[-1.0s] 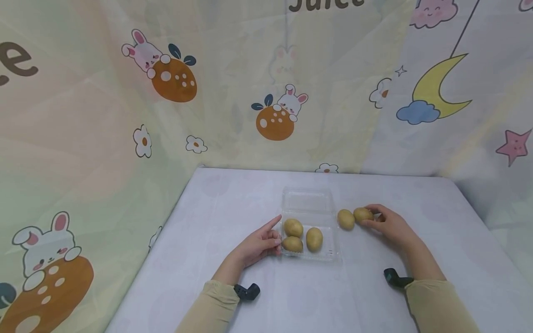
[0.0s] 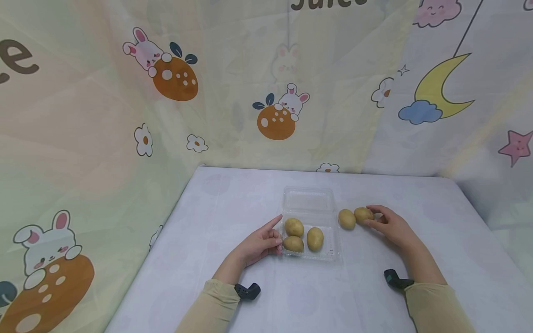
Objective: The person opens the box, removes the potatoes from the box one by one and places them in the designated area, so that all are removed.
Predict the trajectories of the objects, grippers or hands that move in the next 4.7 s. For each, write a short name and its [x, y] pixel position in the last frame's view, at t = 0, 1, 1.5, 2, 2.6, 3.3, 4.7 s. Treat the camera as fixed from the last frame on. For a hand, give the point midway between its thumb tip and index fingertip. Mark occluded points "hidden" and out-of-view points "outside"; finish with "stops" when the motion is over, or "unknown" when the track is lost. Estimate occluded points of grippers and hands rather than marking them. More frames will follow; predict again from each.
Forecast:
right hand: [369, 215] [374, 206] [360, 203] [347, 207] [333, 220] [323, 229] [314, 237]

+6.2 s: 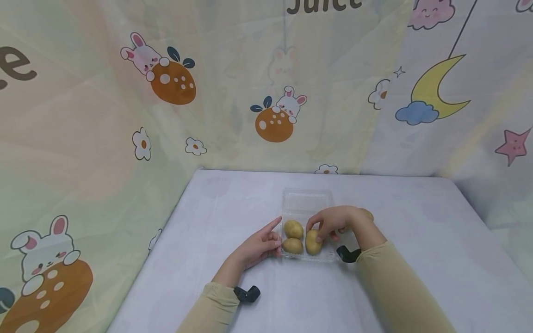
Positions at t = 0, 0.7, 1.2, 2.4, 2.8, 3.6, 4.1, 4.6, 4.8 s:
oval yellow potato: [313, 241] [313, 234] [320, 225] [338, 221] [348, 219] [364, 218] [375, 217] [382, 212] [385, 212]
right hand: [315, 240] [315, 232] [322, 224] [343, 220] [352, 219] [370, 216] [379, 215] [388, 212] [392, 212]

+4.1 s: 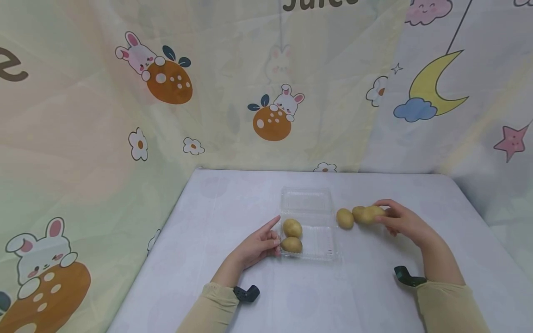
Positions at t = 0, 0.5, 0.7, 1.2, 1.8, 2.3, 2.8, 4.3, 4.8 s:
oval yellow potato: [373, 215] [380, 210] [383, 209] [383, 210] [383, 211] [382, 212] [381, 213] stops
right hand: [378, 213] [387, 210] [390, 210] [391, 210] [390, 209] [388, 211] [387, 210] [384, 216] [384, 215]

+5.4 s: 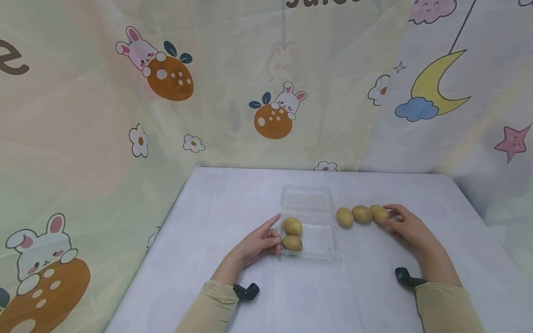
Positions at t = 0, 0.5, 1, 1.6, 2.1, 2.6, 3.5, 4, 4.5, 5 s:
right hand: [385, 214] [385, 214] [386, 212] [388, 207] [379, 202] [358, 205] [325, 214] [312, 219] [301, 221] [295, 225]

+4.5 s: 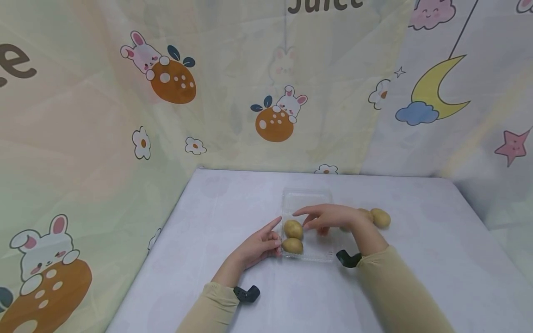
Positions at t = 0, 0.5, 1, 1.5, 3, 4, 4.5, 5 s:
plump yellow potato: [293, 228] [293, 228] [293, 229] [293, 230] [296, 225] [322, 213] [333, 218] [343, 222]
right hand: [301, 224] [296, 227] [294, 231] [293, 231] [296, 226] [324, 215] [334, 219] [345, 222]

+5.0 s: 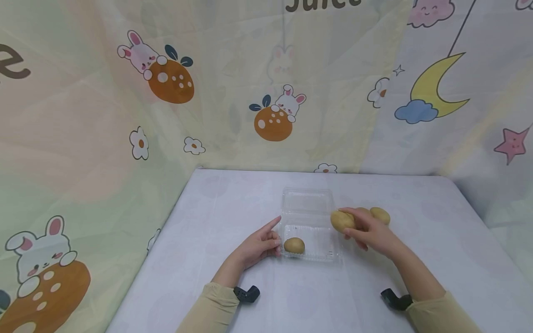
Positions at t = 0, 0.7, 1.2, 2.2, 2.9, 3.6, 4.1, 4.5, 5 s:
plump yellow potato: [342, 221] [352, 228] [354, 236] [352, 240] stops
right hand: [345, 221] [355, 228] [357, 236] [356, 240] [357, 242] [357, 242] [358, 240] [361, 234] [358, 221]

